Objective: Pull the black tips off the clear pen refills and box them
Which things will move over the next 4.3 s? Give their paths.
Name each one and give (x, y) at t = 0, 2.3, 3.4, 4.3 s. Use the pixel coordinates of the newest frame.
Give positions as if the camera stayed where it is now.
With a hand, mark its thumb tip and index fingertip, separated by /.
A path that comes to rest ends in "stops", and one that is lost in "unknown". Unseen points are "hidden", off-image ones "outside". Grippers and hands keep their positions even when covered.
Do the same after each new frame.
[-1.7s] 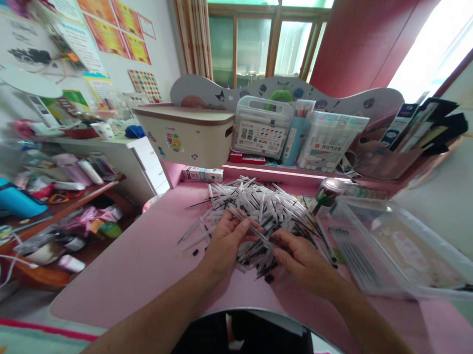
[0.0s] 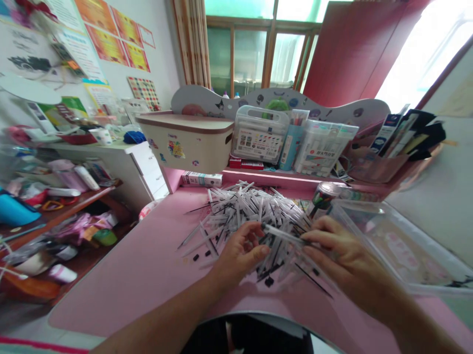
left hand: (270, 249)/(266, 231) (268, 249)/(267, 243) (257, 235)/(257, 232) (263, 259)/(268, 260)
right hand: (303, 247)/(299, 253) (380, 212)/(374, 212) (279, 263)/(271, 264) (286, 259)/(274, 257)

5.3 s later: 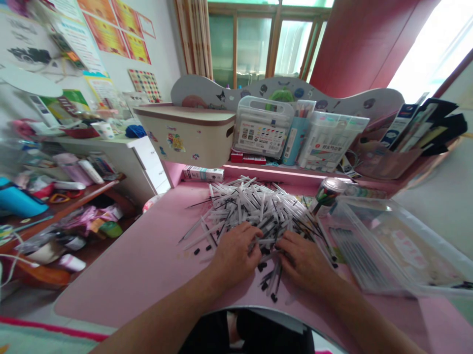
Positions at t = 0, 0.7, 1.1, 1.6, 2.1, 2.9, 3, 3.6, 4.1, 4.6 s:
left hand: (255, 245)/(263, 241) (240, 215)/(242, 221) (237, 210)/(238, 217) (238, 211)/(239, 217) (240, 211)/(240, 218) (248, 219)/(244, 219) (248, 220)/(244, 220) (245, 212)/(241, 217) (243, 209)/(238, 218) (235, 206)/(236, 217)
right hand: (283, 253)/(276, 254) (281, 240)/(277, 243) (268, 286)/(267, 282) (264, 268)/(267, 270) (263, 272)/(261, 272) (262, 266)/(260, 269) (261, 267)/(260, 270) (262, 269)/(260, 270) (277, 254)/(270, 259) (303, 223)/(300, 227)

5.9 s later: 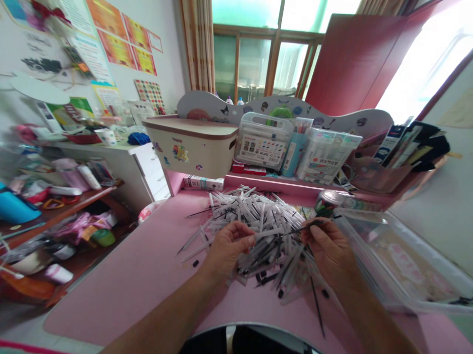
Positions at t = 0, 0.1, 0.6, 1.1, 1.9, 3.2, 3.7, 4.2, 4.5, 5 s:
clear pen barrel: (264, 234) (264, 234) (263, 234) (270, 242) (249, 231) (273, 245) stops
left hand: (257, 240)/(248, 236) (258, 240)/(249, 236) (258, 240)/(249, 237) (260, 250)/(267, 243) (250, 236)/(253, 229) (259, 248)/(268, 248) (261, 251)/(270, 252) stops
right hand: (312, 227)/(311, 225) (314, 226)/(313, 224) (318, 224)/(318, 222) (301, 232)/(300, 230) (265, 281)/(260, 283) (290, 246)/(286, 246) (290, 246)/(294, 262) (290, 246)/(292, 262) (288, 248)/(287, 255) (288, 245)/(287, 255)

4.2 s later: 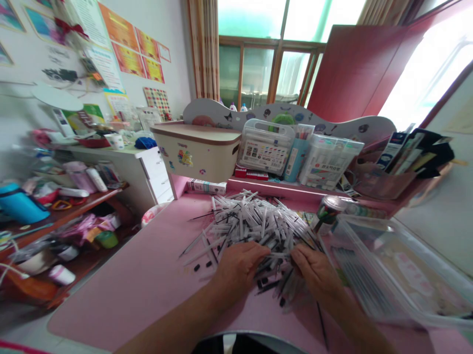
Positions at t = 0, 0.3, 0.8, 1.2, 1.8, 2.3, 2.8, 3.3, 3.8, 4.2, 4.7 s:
clear pen barrel: (278, 256) (276, 253) (275, 254) (256, 231) (250, 230) (257, 236) (275, 245) (276, 248) (274, 251) stops
left hand: (262, 256)/(271, 257) (263, 254)/(271, 256) (262, 257)/(270, 258) (252, 241)/(256, 237) (249, 238)/(252, 232) (255, 245)/(261, 236) (263, 253)/(271, 252) (263, 254)/(270, 253) (262, 257)/(267, 258) (261, 260)/(265, 262) (262, 263)/(267, 261)
right hand: (292, 252)/(294, 269) (290, 255)/(289, 261) (290, 252)/(289, 261) (291, 251)/(286, 252) (281, 269)/(270, 264) (283, 254)/(279, 241) (293, 241)/(291, 236) (289, 247)/(289, 244) (287, 248)/(281, 247) stops

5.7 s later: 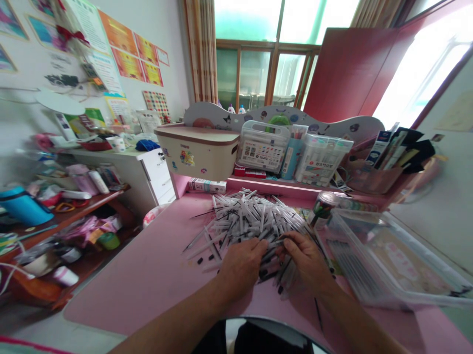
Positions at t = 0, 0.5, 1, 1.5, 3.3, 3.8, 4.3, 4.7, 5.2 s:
thin black pen refill: (319, 313) (319, 313) (319, 313) (319, 313) (319, 313) (319, 313) (319, 313) (316, 292) hidden
left hand: (261, 256)/(264, 256) (274, 261)/(269, 252) (260, 259)/(266, 254) (264, 255)/(270, 246) (224, 251)/(231, 246) (238, 256)/(248, 248) (242, 249)/(245, 251) (244, 253)/(249, 255) (251, 261)/(255, 265)
right hand: (282, 239)/(278, 240) (287, 235)/(278, 236) (280, 238)/(280, 249) (290, 232)/(283, 245) (381, 236)/(381, 254) (313, 305)/(297, 302) (328, 300)/(319, 302) (317, 299)/(316, 306) (287, 281)/(279, 282)

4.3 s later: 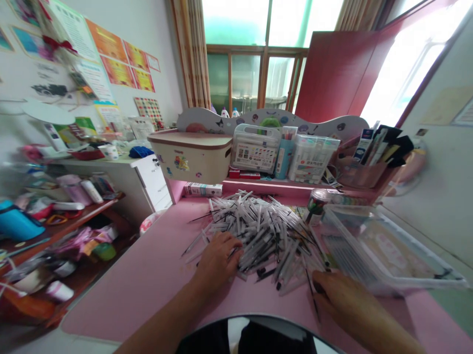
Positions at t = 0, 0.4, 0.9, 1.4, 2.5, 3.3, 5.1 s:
thin black pen refill: (312, 293) (308, 284) hidden hidden hidden hidden hidden
white tissue: hidden hidden hidden hidden (229, 237) (234, 237) (293, 267)
left hand: (239, 250)/(243, 251) (241, 252)/(246, 254) (248, 260)/(253, 264) (242, 255)/(249, 257) (216, 233)/(221, 229) (227, 227)/(232, 225) (263, 303)/(265, 292)
right hand: (324, 292)/(316, 295) (314, 292)/(313, 300) (284, 276)/(276, 279) (284, 277)/(273, 279) (282, 268)/(272, 267) (266, 258)/(259, 245) (290, 238)/(289, 254)

